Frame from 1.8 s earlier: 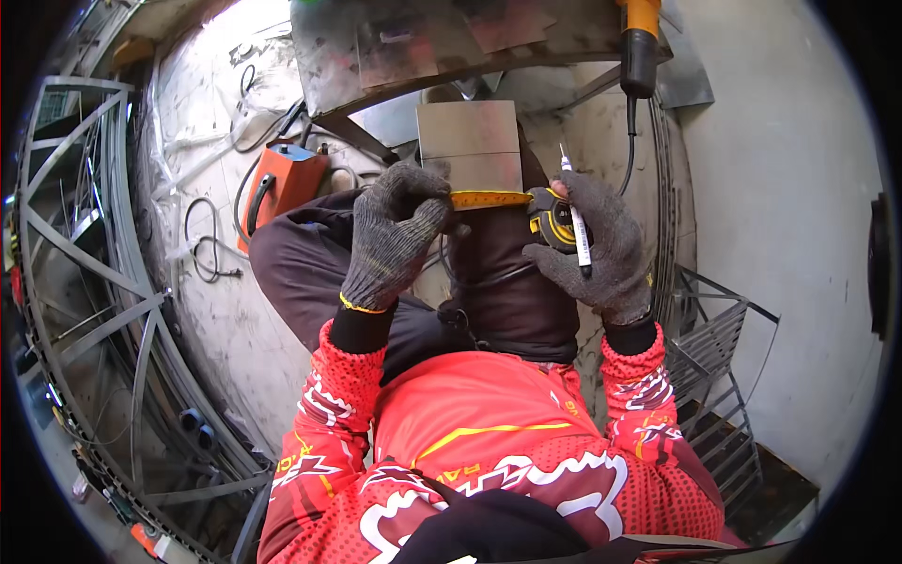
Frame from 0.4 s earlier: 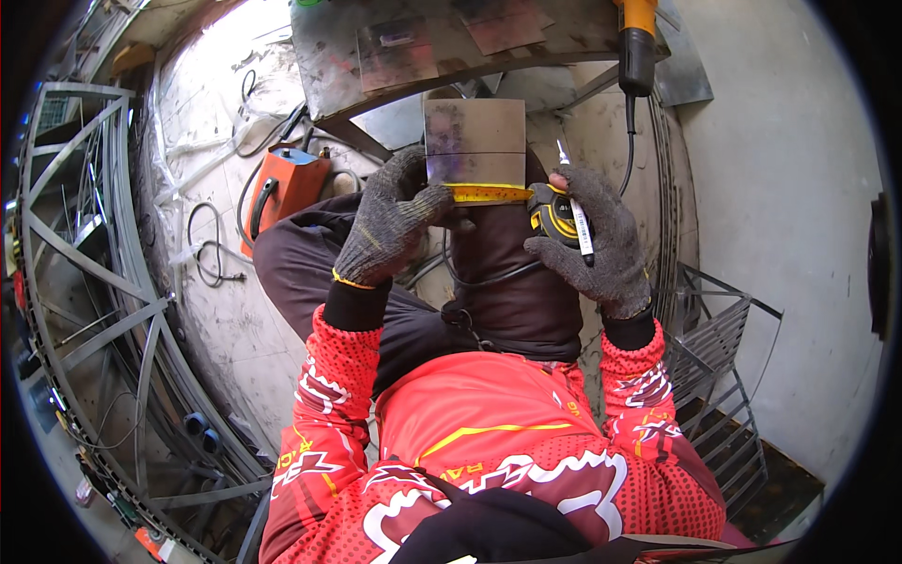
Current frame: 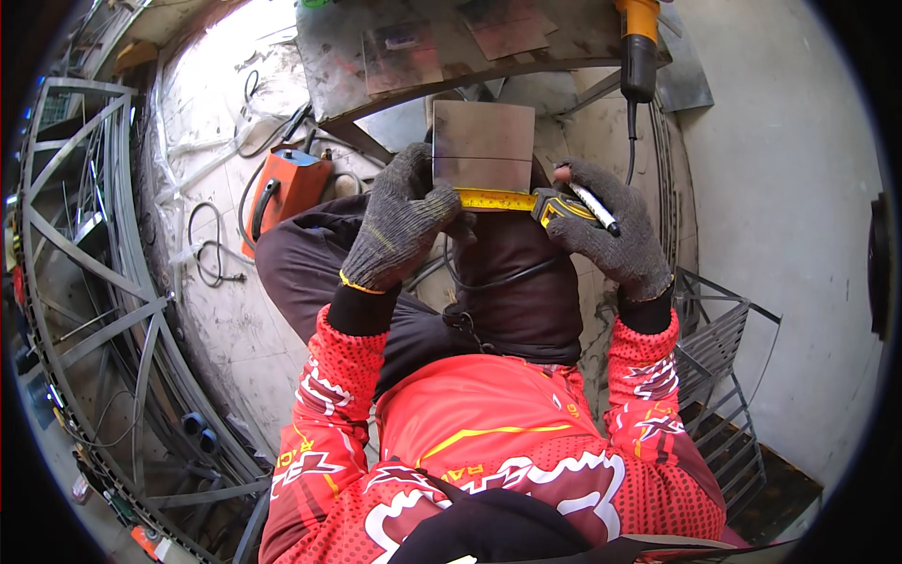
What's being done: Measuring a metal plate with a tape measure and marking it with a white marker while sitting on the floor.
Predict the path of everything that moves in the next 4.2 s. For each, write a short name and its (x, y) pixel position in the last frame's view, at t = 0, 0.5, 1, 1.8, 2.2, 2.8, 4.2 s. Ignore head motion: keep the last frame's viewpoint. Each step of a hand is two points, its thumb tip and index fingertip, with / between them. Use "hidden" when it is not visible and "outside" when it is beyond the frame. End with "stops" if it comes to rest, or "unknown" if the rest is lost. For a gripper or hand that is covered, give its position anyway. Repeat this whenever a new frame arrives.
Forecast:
square metal plate: (482, 149) (475, 150) (469, 154) (464, 156) (466, 156) (460, 153) (459, 157)
yellow and black tape measure: (561, 210) (561, 206) (557, 202) (559, 201) (553, 199) stops
white marker pen: (591, 202) (589, 188) (587, 182) (589, 176) (587, 224) (575, 230) (560, 212)
left hand: (457, 186)/(459, 163) (444, 192)/(450, 164) (441, 196)/(448, 166) (442, 195)/(447, 169) (446, 196)/(449, 171) (441, 206)/(438, 184) (442, 215)/(441, 202)
right hand: (553, 229)/(561, 174) (555, 211)/(558, 171) (555, 198)/(562, 160) (546, 199)/(562, 154) (545, 226)/(561, 186) (542, 231)/(550, 198) (551, 219)/(545, 189)

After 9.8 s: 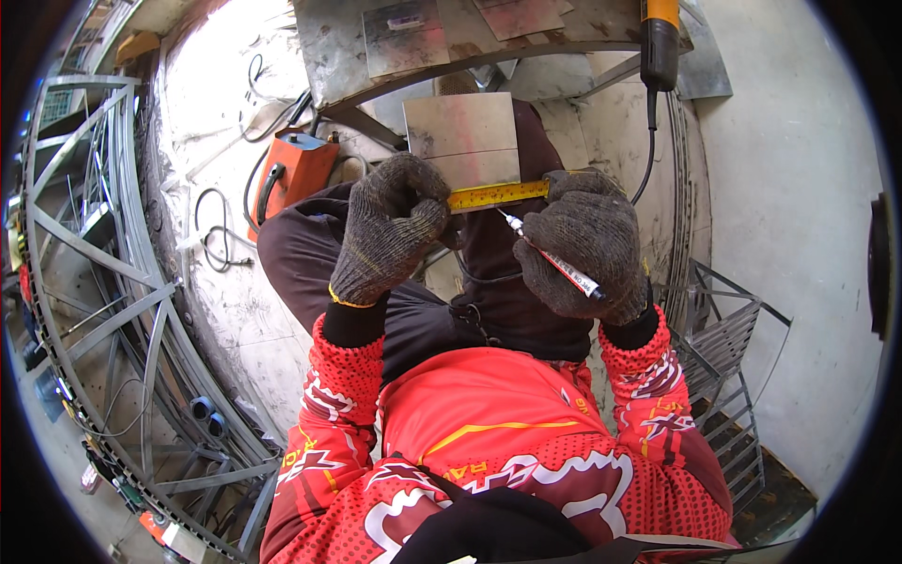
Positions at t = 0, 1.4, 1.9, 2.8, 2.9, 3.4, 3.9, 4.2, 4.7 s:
square metal plate: (462, 145) (487, 162) (498, 178) (517, 159) (527, 149) (577, 143) (570, 154) (553, 163) (537, 170)
yellow and black tape measure: (552, 188) hidden (517, 17) outside stops
white marker pen: (554, 257) outside (586, 47) (574, 168) (579, 158) (601, 155) (600, 172) (590, 173) (584, 179)
left hand: (448, 200)/(437, 198) (492, 235)/(499, 201) (519, 261)/(529, 217) (534, 251)/(550, 207) (538, 247)/(555, 201) (441, 198)/(439, 183) (466, 229)/(462, 216) (454, 232)/(451, 225) (450, 235)/(444, 228)
right hand: (526, 248)/(529, 234) (560, 16)/outside outside (534, 209)/(586, 133) (539, 193)/(588, 124) (554, 184)/(593, 124) (538, 202)/(599, 135) (532, 208)/(592, 143) (519, 223)/(587, 147)

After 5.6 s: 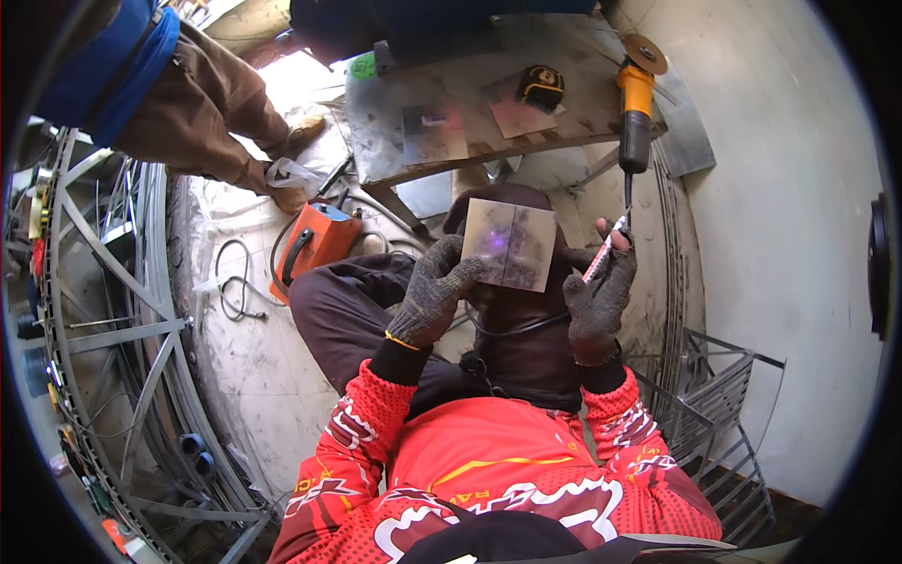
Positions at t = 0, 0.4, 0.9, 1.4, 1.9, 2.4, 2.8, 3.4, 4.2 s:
square metal plate: (507, 245) (427, 203) (381, 135) (383, 139) (386, 137) (396, 136) (395, 145) stops
white marker pen: (603, 254) (587, 235) (491, 119) (485, 115) (474, 117) (448, 129) (472, 119) (484, 112) (484, 112)
left hand: (479, 261)/(482, 254) (408, 225)/(410, 218) (365, 150)/(369, 150) (370, 154)/(373, 154) (372, 151)/(377, 153) (382, 150)/(388, 150) (385, 159)/(359, 147) (321, 259)/(314, 247) (339, 258)/(333, 246)
right hand: (562, 278)/(612, 227) (565, 254)/(593, 211) (501, 128)/(493, 112) (501, 122)/(491, 106) (494, 121)/(485, 106) (472, 132)/(467, 120) (496, 127)/(488, 108) (520, 211)/(518, 188) (529, 203)/(529, 189)

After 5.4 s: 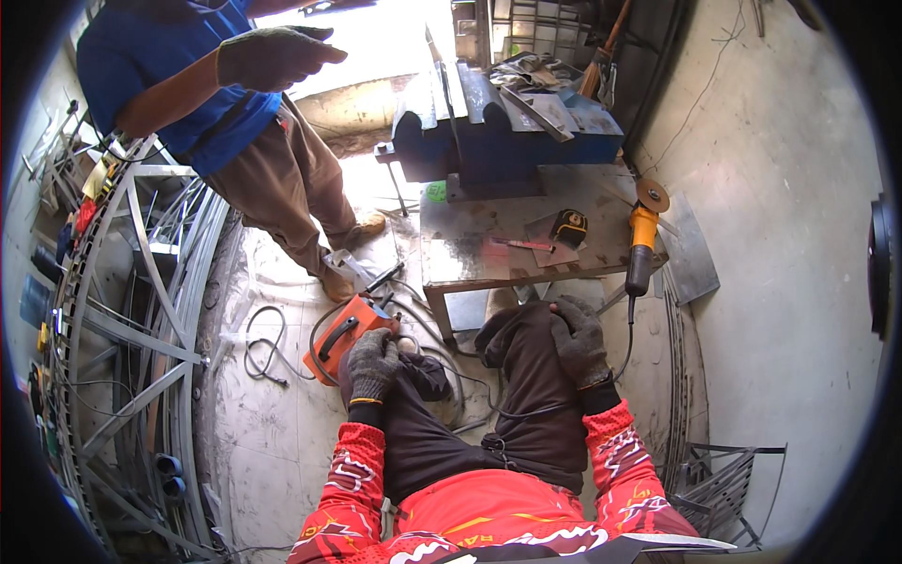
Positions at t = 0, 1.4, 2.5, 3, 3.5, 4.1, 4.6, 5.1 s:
left hand: (389, 343)/(386, 332) (391, 343)/(388, 333) (391, 343)/(387, 332) (390, 343)/(387, 333) (392, 344)/(388, 333) (399, 340)/(395, 330) (448, 372)/(443, 368) (447, 373)/(445, 365)

